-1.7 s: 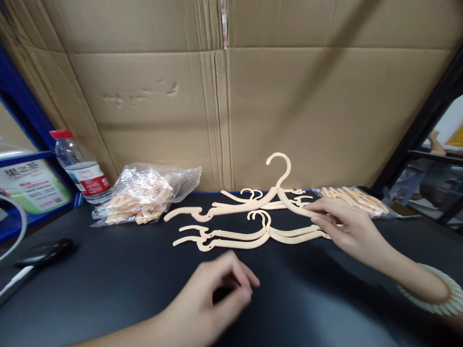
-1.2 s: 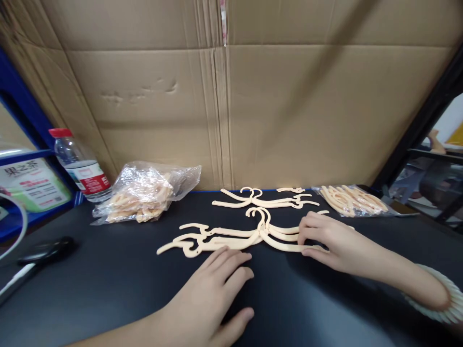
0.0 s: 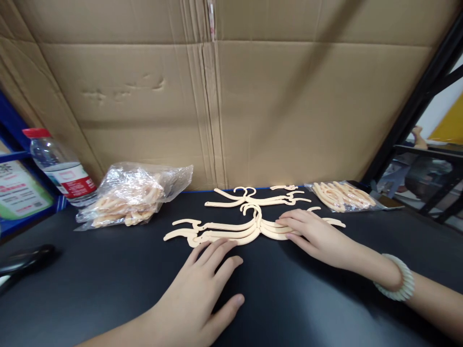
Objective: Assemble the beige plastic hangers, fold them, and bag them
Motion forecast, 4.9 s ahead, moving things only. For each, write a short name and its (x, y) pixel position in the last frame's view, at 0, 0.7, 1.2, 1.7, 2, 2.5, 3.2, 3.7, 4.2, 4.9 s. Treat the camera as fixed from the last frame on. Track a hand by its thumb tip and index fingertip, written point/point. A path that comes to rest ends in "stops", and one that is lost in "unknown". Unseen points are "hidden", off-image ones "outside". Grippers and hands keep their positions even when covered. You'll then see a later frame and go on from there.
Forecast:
beige hanger end piece: (284, 187) (284, 187) (284, 187) (284, 187) (284, 187) (284, 187) (284, 187) (284, 188) (275, 183) (221, 244)
left hand: (234, 293)/(246, 268) (234, 296)/(249, 273) (234, 295)/(249, 272) (235, 296)/(249, 272) (235, 296)/(249, 271) (235, 297)/(249, 272) (235, 296)/(248, 274) (235, 296)/(248, 275) (234, 294)/(248, 280) (230, 246)/(228, 261)
right hand: (288, 232)/(276, 230) (288, 232)/(278, 228) (287, 232)/(278, 229) (287, 231)/(278, 226) (288, 231)/(277, 226) (287, 232)/(277, 226) (290, 202)/(283, 202) (285, 188)/(286, 186) (279, 185)/(279, 186) (243, 236)/(243, 228)

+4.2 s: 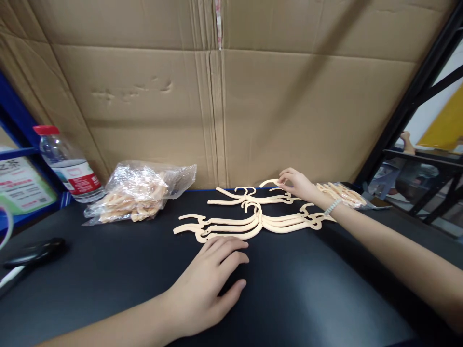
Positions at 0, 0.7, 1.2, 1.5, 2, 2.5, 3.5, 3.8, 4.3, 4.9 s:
beige plastic folding hanger: (247, 199) (247, 199) (245, 198) (258, 183) (286, 195) (294, 194) (285, 214) (286, 213) (285, 211) (273, 210)
beige hanger end piece: (275, 182) (231, 232) (226, 239) (224, 237) (198, 212) (202, 210) (206, 221) (206, 220) (207, 222) (198, 219)
left hand: (239, 280)/(252, 268) (236, 237)/(234, 250) (240, 248)/(232, 250) (242, 248)/(231, 247) (220, 216)/(215, 221) (219, 216)/(213, 221) (220, 230)/(223, 232) (221, 230)/(220, 231) (222, 233)/(224, 232) (221, 232)/(207, 235)
right hand: (278, 184)/(278, 186) (248, 228)/(248, 221) (267, 200)/(268, 201) (277, 191)/(276, 188) (298, 211)/(296, 213) (305, 207)/(302, 205) (303, 214)/(300, 215) (303, 213)/(300, 214) (304, 212)/(299, 213) (300, 219)/(293, 219)

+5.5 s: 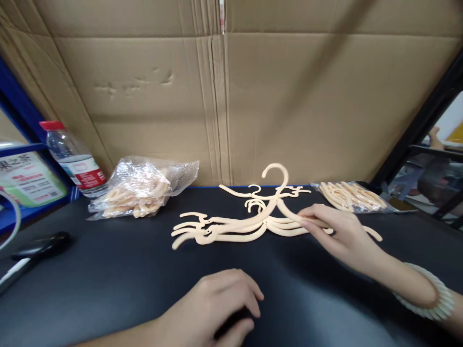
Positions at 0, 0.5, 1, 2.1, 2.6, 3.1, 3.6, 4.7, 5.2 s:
beige plastic folding hanger: (276, 199) (264, 231) (265, 227) (268, 226) (269, 227) (268, 234) stops
beige hanger end piece: (292, 188) (292, 188) (292, 188) (292, 188) (292, 188) (292, 188) (291, 188) (251, 244) (231, 238)
left hand: (250, 316)/(261, 321) (244, 325)/(257, 289) (244, 308)/(258, 282) (246, 308)/(258, 270) (245, 305)/(257, 270) (245, 306)/(260, 278) (245, 299)/(257, 278) (249, 266)/(258, 253) (244, 263)/(254, 256)
right hand: (303, 221)/(299, 223) (298, 237)/(297, 240) (303, 236)/(300, 239) (306, 230)/(305, 233) (307, 231)/(305, 234) (307, 217)/(304, 220) (293, 186)/(295, 185) (249, 244)/(251, 230) (262, 200)/(259, 200)

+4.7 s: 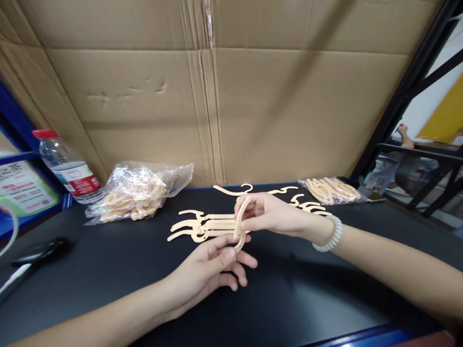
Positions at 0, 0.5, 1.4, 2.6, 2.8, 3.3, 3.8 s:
beige plastic folding hanger: (245, 194) (245, 193) (265, 191) (282, 199) (282, 201) (278, 211) (270, 212)
beige hanger end piece: (239, 227) (225, 225) (217, 230) (197, 211) (202, 214) (201, 220) (192, 219)
left hand: (240, 249)/(249, 240) (236, 248)/(246, 243) (226, 228)/(219, 242) (218, 220)/(212, 224) (220, 223)/(217, 226) (221, 229)/(213, 233) (217, 230)/(205, 232)
right hand: (240, 231)/(241, 220) (252, 197)/(249, 197) (288, 193)/(284, 195) (293, 208)/(286, 204) (294, 208)/(287, 205) (295, 212)/(286, 212) (291, 220)/(279, 214)

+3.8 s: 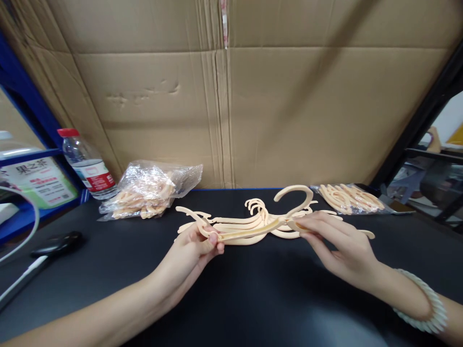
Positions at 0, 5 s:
beige plastic folding hanger: (284, 220) (261, 215)
left hand: (226, 236)/(213, 237) (220, 218)/(229, 206)

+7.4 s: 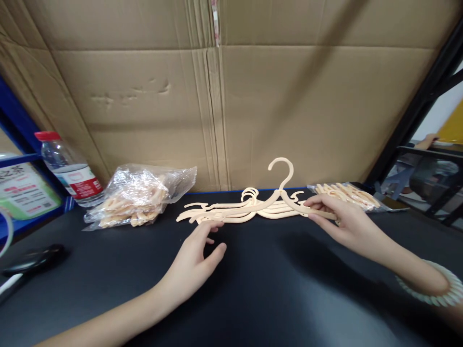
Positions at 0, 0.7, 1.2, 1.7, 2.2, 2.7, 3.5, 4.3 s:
beige plastic folding hanger: (279, 194) (283, 194) (265, 218) (262, 220) (263, 218) (256, 206) (261, 290) (268, 302)
left hand: (223, 243)/(225, 227) (221, 238)/(213, 213) (230, 272)/(253, 249) (231, 237)/(230, 240) (231, 235)/(230, 238) (225, 229)/(224, 233) (235, 238)/(231, 245) (246, 248)/(243, 253)
right hand: (309, 214)/(305, 208) (307, 217)/(301, 217) (299, 236)/(292, 237) (303, 225)/(300, 224) (309, 217)/(304, 211) (306, 219)/(303, 208) (292, 234)/(285, 217) (287, 288)/(260, 259)

